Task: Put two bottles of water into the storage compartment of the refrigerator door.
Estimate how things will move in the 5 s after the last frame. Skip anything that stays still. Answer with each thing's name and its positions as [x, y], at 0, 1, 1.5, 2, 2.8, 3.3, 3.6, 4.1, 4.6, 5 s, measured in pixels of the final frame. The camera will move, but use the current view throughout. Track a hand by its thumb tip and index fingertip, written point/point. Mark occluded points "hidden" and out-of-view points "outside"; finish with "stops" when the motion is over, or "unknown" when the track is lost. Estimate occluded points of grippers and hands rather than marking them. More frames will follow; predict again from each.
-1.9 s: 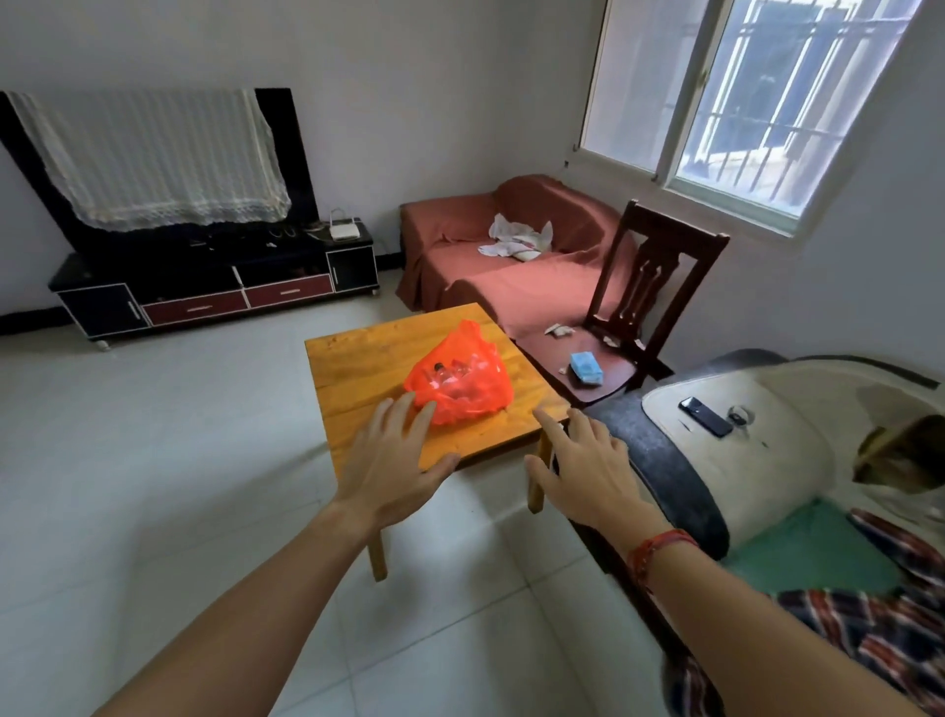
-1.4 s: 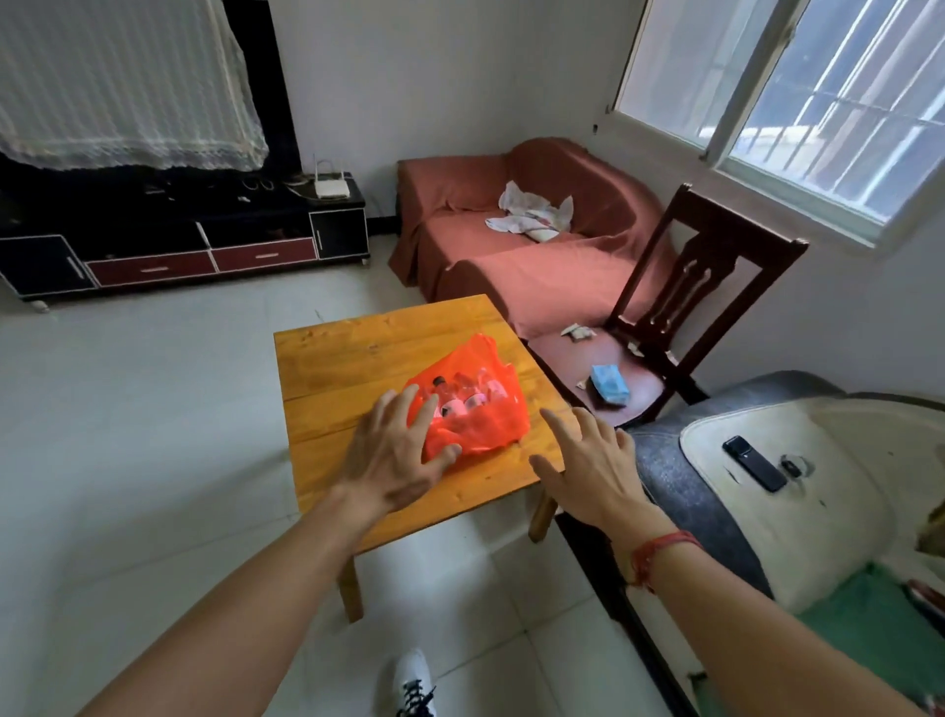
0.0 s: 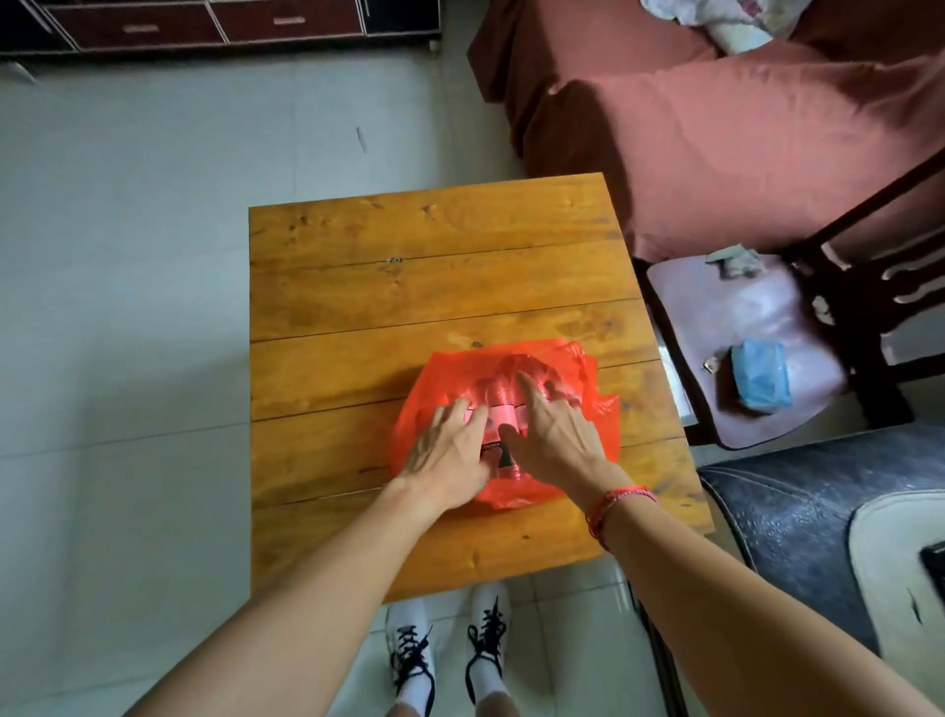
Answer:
green-capped water bottle: [503, 429] [494, 437] [492, 429] [546, 426] [607, 411] [608, 420] [606, 422] [595, 435] [716, 452] hidden
red-capped water bottle: [471, 418] [471, 418] [471, 418] [462, 407] [477, 424] [496, 429] [518, 432] [481, 410] [260, 261] hidden
left hand: [487, 456]/[483, 404] [447, 435]/[447, 409] [454, 442]/[457, 416] [474, 440]/[465, 383] [488, 417]/[478, 399] [515, 436]/[495, 409] [521, 441]/[508, 417] [508, 454]/[494, 384] unknown
right hand: [505, 425]/[521, 367] [452, 387]/[490, 377] [484, 443]/[502, 399] [523, 445]/[540, 392] [578, 426]/[603, 379] [583, 439]/[602, 386] [575, 438]/[602, 384] [557, 451]/[592, 377] [562, 356]/[690, 108] unknown

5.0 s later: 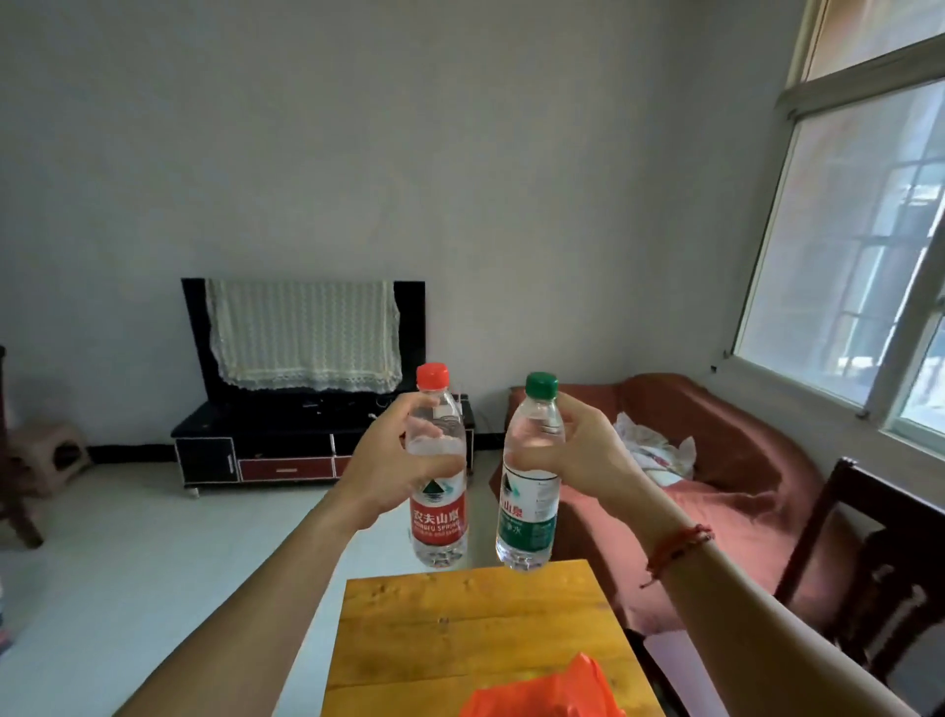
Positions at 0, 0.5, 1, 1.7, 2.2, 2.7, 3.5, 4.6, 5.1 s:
green-capped water bottle: [530, 473] [480, 449] [423, 447] [1, 668] hidden hidden hidden hidden hidden
red-capped water bottle: [437, 467] [377, 447] [307, 451] outside hidden hidden hidden hidden hidden
left hand: [462, 462]/[445, 405] [406, 440]/[388, 380] [339, 433]/[313, 382] outside unknown
right hand: [511, 461]/[521, 430] [457, 432]/[468, 402] [395, 435]/[401, 402] outside unknown

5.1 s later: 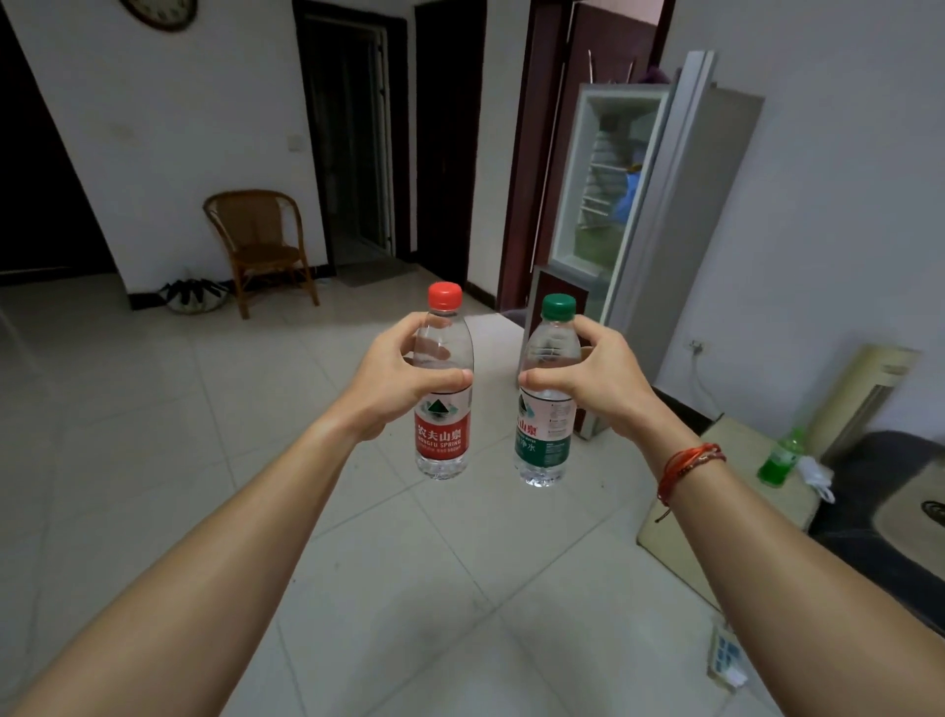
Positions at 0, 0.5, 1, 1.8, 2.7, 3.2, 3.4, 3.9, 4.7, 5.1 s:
green-capped water bottle: [548, 392] [504, 290] [512, 245] [509, 216] [576, 214] [597, 219] [596, 224] [595, 225] [606, 252] [606, 267]
red-capped water bottle: [442, 383] [438, 279] [462, 233] [476, 201] [556, 197] [593, 206] [595, 207] [596, 207] [611, 237] [610, 257]
left hand: [470, 373]/[454, 323] [453, 270]/[446, 240] [474, 225]/[467, 206] [486, 195]/[483, 185] [560, 199]/[566, 190] [594, 210]/[610, 204] [596, 213]/[608, 207] [599, 216]/[608, 204] [606, 245]/[623, 236] [603, 263]/[623, 256]
right hand: [520, 378]/[538, 340] [484, 274]/[495, 253] [499, 231]/[507, 218] [500, 205]/[506, 196] [570, 207]/[578, 201] [591, 209]/[606, 213] [593, 218]/[607, 217] [595, 221]/[610, 216] [603, 246]/[622, 245] [604, 261]/[620, 261]

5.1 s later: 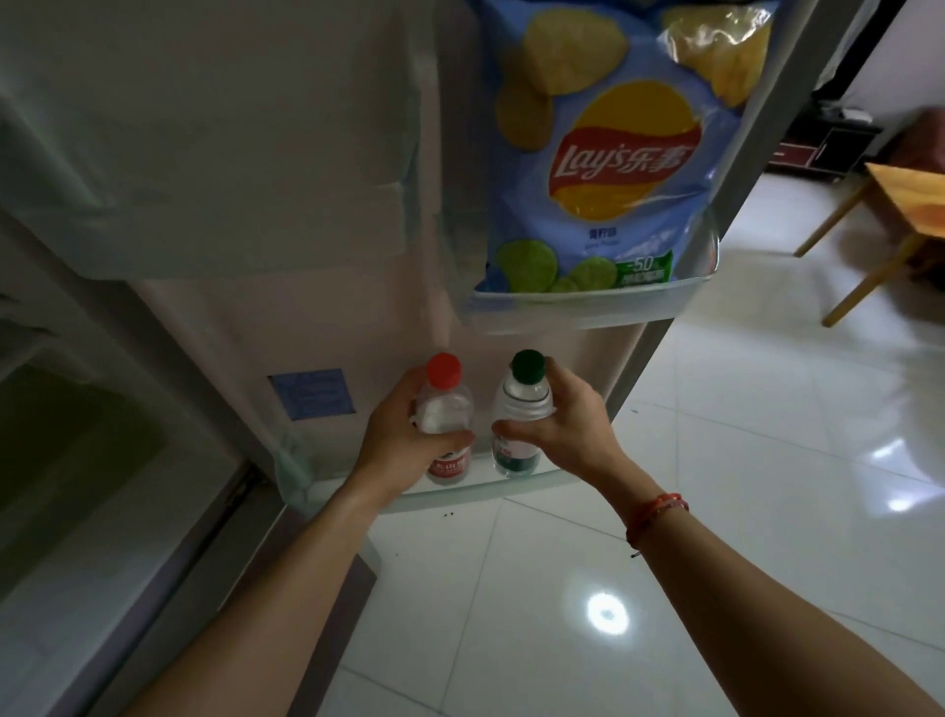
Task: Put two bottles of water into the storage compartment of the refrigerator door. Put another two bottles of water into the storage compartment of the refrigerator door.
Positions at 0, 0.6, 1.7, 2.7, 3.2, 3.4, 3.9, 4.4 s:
green-capped water bottle: [521, 415] [554, 413] [565, 421] [566, 434] stops
red-capped water bottle: [446, 420] [493, 417] [498, 424] stops
left hand: [471, 440]/[448, 379] [525, 434]/[499, 382] [518, 442]/[482, 377] [500, 520]/[437, 379] [726, 551]/[671, 367] [853, 621]/[809, 418] outside outside
right hand: [491, 428]/[514, 373] [531, 423]/[552, 378] [548, 424]/[581, 363] [622, 486]/[665, 366] [850, 525]/[927, 407] outside unknown

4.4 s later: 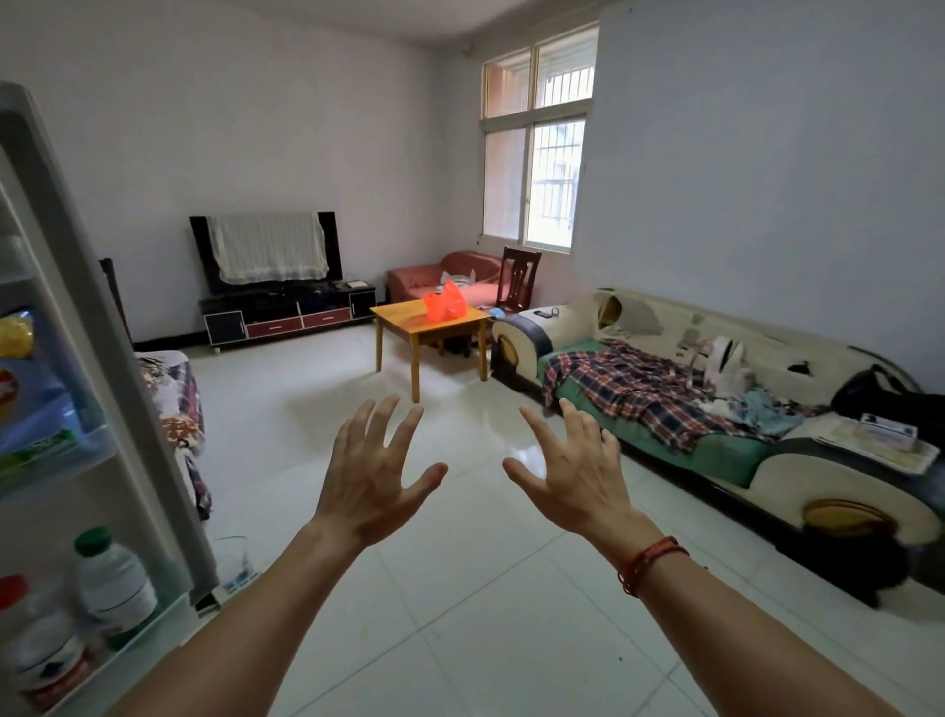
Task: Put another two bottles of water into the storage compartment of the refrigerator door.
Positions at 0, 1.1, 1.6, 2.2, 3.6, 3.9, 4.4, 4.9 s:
left hand: [443, 463]/[417, 414] [438, 373]/[423, 357] [444, 332]/[433, 322] [461, 296]/[450, 289] [465, 270]/[457, 268] [462, 266]/[454, 265] [449, 267]/[441, 267] [442, 269]/[435, 272]
right hand: [508, 455]/[527, 401] [478, 375]/[488, 351] [480, 336]/[488, 319] [487, 304]/[493, 292] [480, 275]/[483, 269] [477, 273]/[479, 266] [462, 274]/[463, 268] [454, 276]/[456, 272]

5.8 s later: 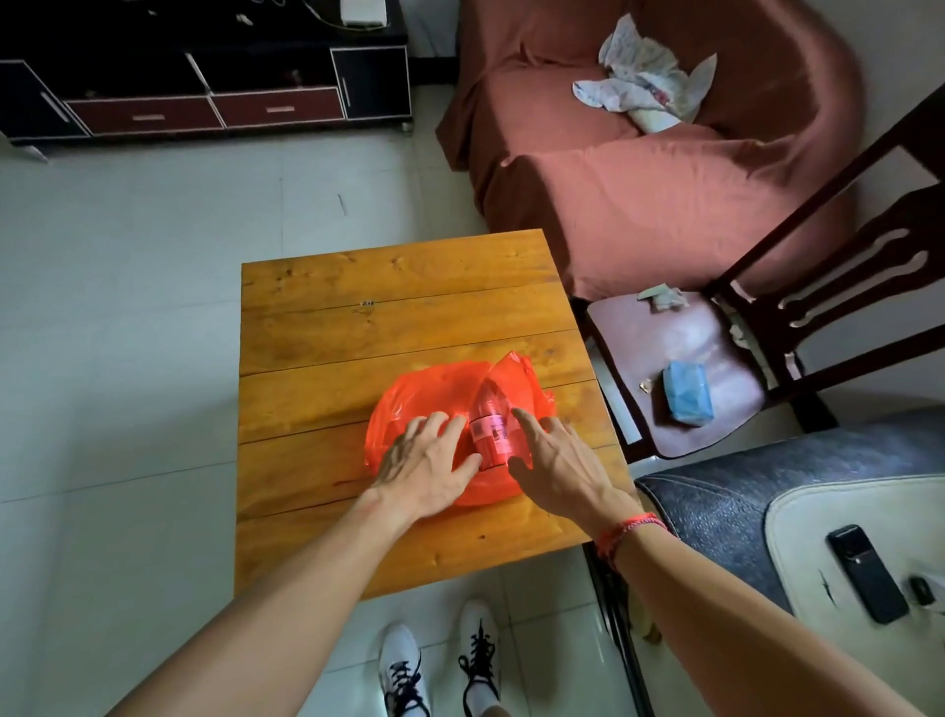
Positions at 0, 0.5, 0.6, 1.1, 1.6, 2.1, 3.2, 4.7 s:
red-capped water bottle: [490, 430] [490, 430] [490, 430] [493, 427] [489, 432] [499, 432] [445, 395] hidden
white-capped clear water bottle: [518, 430] [518, 430] [518, 430] [520, 422] [525, 431] [529, 450] [496, 431] hidden
left hand: [480, 451]/[463, 413] [470, 416]/[454, 376] [473, 415]/[457, 376] [512, 422]/[488, 415] [499, 421]/[490, 411] [495, 454]/[487, 410] [443, 419]/[441, 377] unknown
right hand: [514, 458]/[518, 403] [504, 422]/[519, 378] [507, 418]/[523, 375] [507, 406]/[508, 392] [499, 405]/[505, 394] [511, 419]/[518, 402] [496, 465]/[494, 408] unknown

